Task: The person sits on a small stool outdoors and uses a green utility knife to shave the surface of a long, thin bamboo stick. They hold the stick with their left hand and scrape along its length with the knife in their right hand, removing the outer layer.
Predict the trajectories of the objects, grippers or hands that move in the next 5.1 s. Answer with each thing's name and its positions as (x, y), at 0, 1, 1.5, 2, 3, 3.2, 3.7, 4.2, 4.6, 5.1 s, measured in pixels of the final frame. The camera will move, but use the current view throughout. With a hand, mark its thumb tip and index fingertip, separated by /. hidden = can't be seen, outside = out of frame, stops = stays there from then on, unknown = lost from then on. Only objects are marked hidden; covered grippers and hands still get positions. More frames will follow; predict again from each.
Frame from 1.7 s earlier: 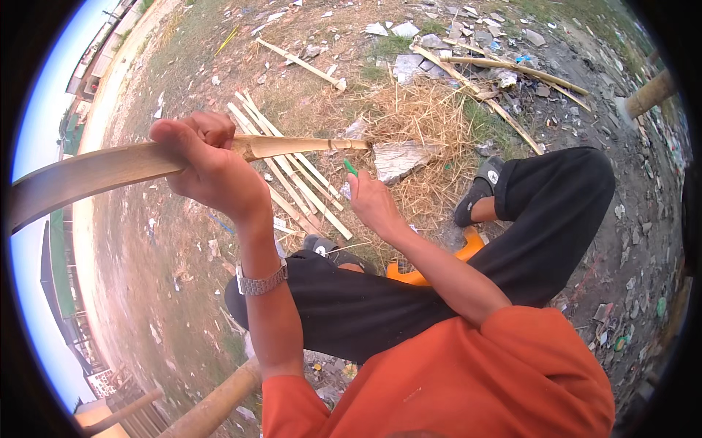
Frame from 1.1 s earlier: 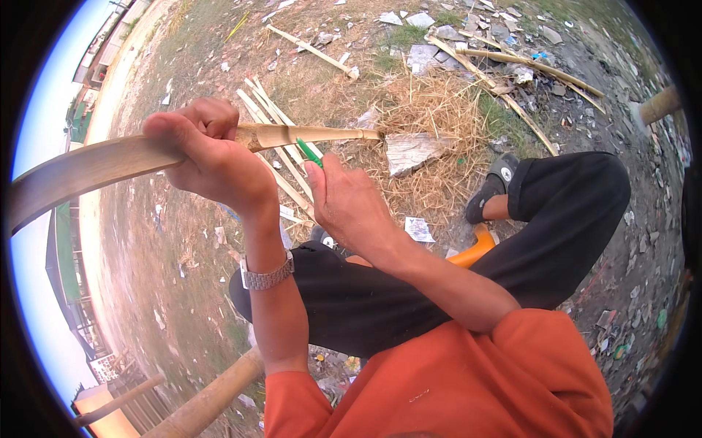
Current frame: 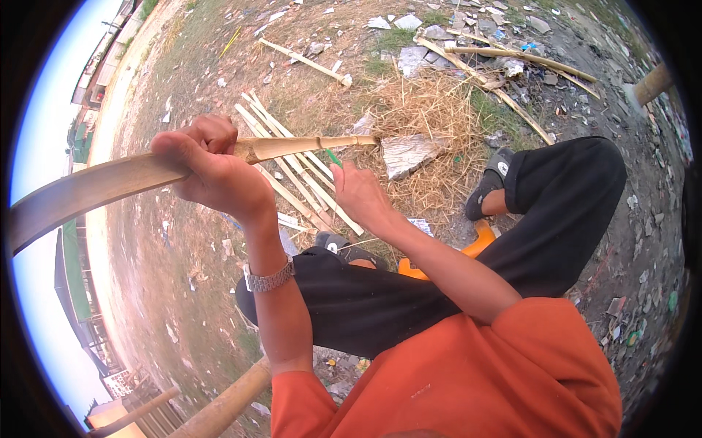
long thin bamboo strip: (259, 150) (241, 141) (248, 165) (242, 163) (247, 157) (253, 171) (254, 166) (255, 158) (246, 166) (250, 161)
green utility knife: (332, 157) (343, 149) (362, 154) (360, 141) (305, 151) (296, 169) (334, 168) (348, 165) (355, 158) (332, 158)
left hand: (153, 139)/(205, 157) (136, 138)/(178, 150) (148, 165)/(190, 173) (150, 158)/(192, 166) (149, 174)/(209, 159) (150, 202)/(216, 186) (175, 142)/(206, 184) (173, 136)/(205, 176) (168, 145)/(196, 179) (171, 139)/(198, 172)
right hand: (334, 170)/(343, 181) (346, 157)/(357, 165) (360, 156)/(371, 161) (362, 147)/(368, 151) (313, 164)/(327, 174) (307, 185)/(323, 188) (338, 178)/(349, 181) (348, 170)/(361, 176) (349, 168)/(360, 174) (335, 170)/(342, 173)

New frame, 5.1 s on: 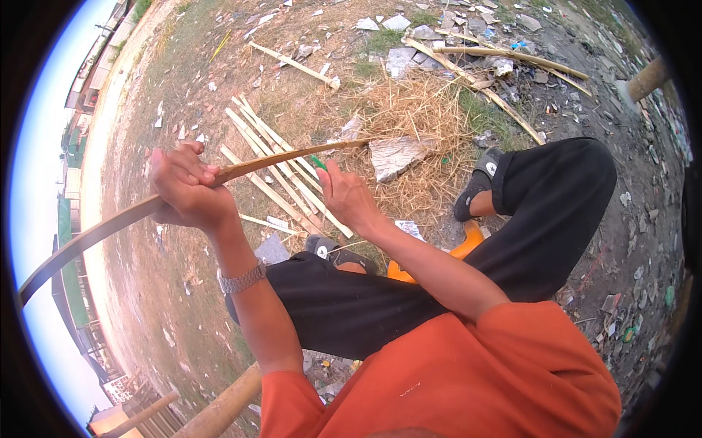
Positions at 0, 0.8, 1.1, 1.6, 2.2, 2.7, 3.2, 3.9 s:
green utility knife: (318, 163) (277, 174) (283, 172) (348, 170) (300, 162) (343, 162) (329, 152) (344, 147)
left hand: (156, 153)/(184, 185) (149, 140)/(181, 171) (143, 152)/(175, 176) (141, 154)/(174, 168) (146, 147)/(183, 173) (144, 141)/(180, 167) (146, 149)/(183, 171) (146, 148)/(182, 167)
right hand: (321, 175)/(329, 178) (279, 190)/(294, 193) (286, 185)/(301, 189) (344, 173)/(355, 178) (306, 173)/(321, 178) (336, 165)/(349, 172) (330, 158)/(343, 166) (343, 153)/(356, 157)

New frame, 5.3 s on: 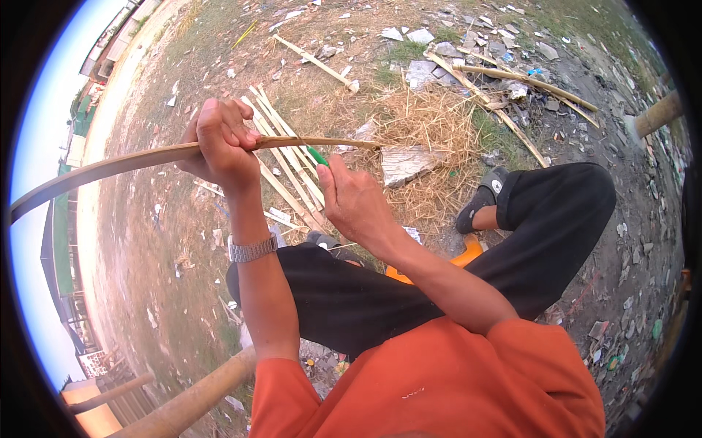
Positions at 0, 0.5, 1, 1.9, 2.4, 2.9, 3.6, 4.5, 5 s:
long thin bamboo strip: (272, 141) (263, 142) (275, 137) (268, 143) (258, 141) (263, 138) (270, 138) (265, 133) (267, 147)
green utility knife: (317, 157) (360, 166) (343, 153) (347, 161) (399, 170) (399, 185) (356, 145) (345, 135) (331, 158)
left hand: (208, 105)/(226, 143) (196, 107)/(214, 141) (209, 99)/(228, 139) (203, 107)/(218, 144) (195, 111)/(211, 145) (197, 104)/(210, 142) (202, 101)/(219, 141) (205, 98)/(231, 127) (208, 112)/(228, 147)
right hand: (323, 170)/(334, 178) (360, 170)/(368, 177) (348, 164)/(354, 172) (350, 171)/(358, 176) (401, 178)/(405, 185) (402, 188)/(405, 197) (363, 151)/(365, 162) (350, 141)/(352, 160) (334, 167)/(338, 184)

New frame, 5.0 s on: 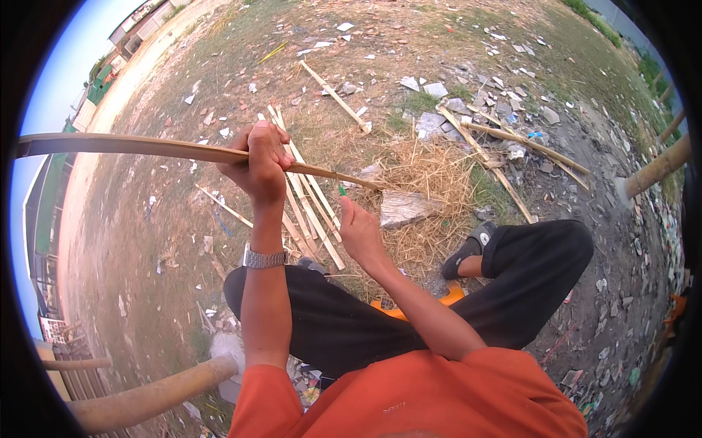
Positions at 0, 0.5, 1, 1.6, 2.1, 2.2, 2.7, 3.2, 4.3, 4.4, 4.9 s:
green utility knife: (342, 191) (348, 188) (365, 191) (376, 196) (355, 164) (342, 179) (345, 193) (371, 201) (342, 168) (344, 185) (342, 188)
left hand: (256, 124)/(267, 160) (253, 122)/(265, 157) (265, 123)/(286, 145) (255, 127)/(271, 160) (268, 113)/(280, 148) (273, 114)/(278, 151) (251, 126)/(253, 161) (262, 126)/(266, 164) (267, 114)/(277, 150) (267, 116)/(279, 151) (252, 120)/(266, 155)
right hand: (345, 200)/(344, 216) (351, 197)/(350, 211) (368, 196)/(367, 209) (376, 201)/(388, 209) (368, 167)/(364, 191) (351, 188)/(351, 208) (353, 196)/(356, 211) (371, 202)/(373, 217) (351, 176)/(353, 206) (349, 193)/(352, 219) (346, 196)/(347, 216)

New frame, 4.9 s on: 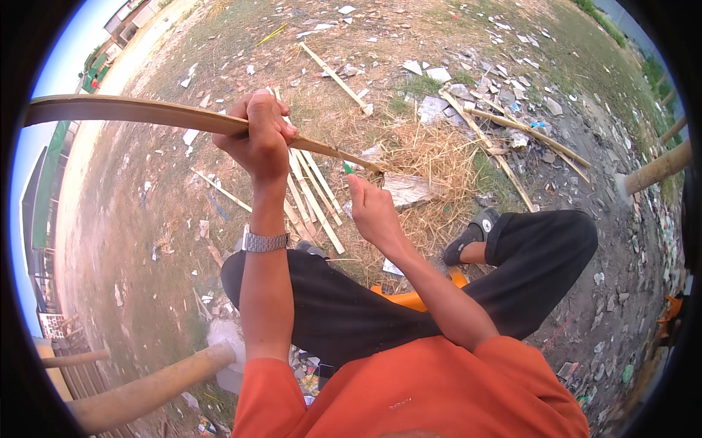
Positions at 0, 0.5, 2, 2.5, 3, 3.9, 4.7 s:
long thin bamboo strip: (305, 143) (307, 145) (309, 143) (309, 145) (302, 144) (314, 140) (281, 149)
green utility knife: (349, 169) (365, 180) (348, 167) (347, 171) (357, 170) (384, 183) (327, 172)
left hand: (258, 91)/(273, 128) (265, 91)/(276, 126) (266, 90)/(279, 129) (266, 96)/(271, 136) (255, 98)/(259, 137) (275, 86)/(294, 122) (240, 100)/(262, 124)
right hand: (353, 176)/(353, 198) (367, 182)/(368, 199) (353, 174)/(357, 203) (351, 178)/(353, 205) (364, 179)/(364, 202) (381, 177)/(385, 196) (334, 181)/(341, 203)

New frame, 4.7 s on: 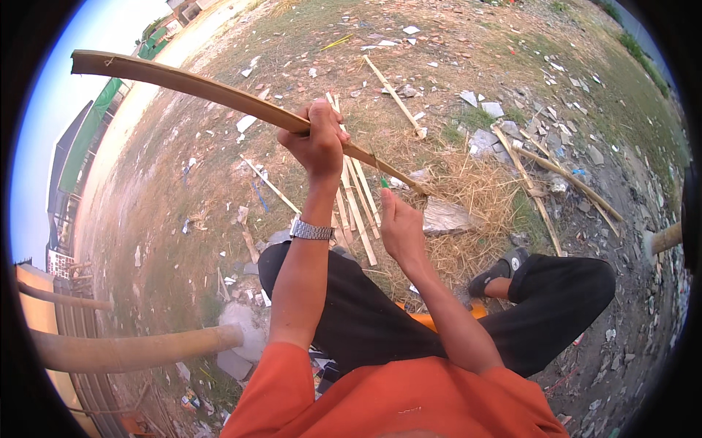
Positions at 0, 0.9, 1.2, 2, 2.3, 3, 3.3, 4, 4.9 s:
long thin bamboo strip: (353, 151) (360, 151) (369, 152) (370, 147) (365, 143) (369, 149) (369, 148) (375, 155) (376, 148)
green utility knife: (384, 183) (395, 185) (402, 183) (411, 183) (409, 185) (408, 179) (418, 187) (431, 200) (397, 185)
left hand: (323, 99)/(340, 125) (331, 96)/(344, 128) (332, 98)/(351, 123) (327, 97)/(348, 122) (323, 92)/(343, 116) (328, 94)/(349, 120) (328, 96)/(346, 121) (338, 96)/(355, 123) (342, 95)/(345, 129)
right hand: (390, 192)/(390, 214) (402, 193)/(399, 211) (404, 188)/(402, 206) (409, 189)/(407, 208) (407, 193)/(404, 212) (410, 187)/(409, 204) (418, 193)/(421, 209) (430, 200)/(439, 215) (400, 196)/(405, 205)

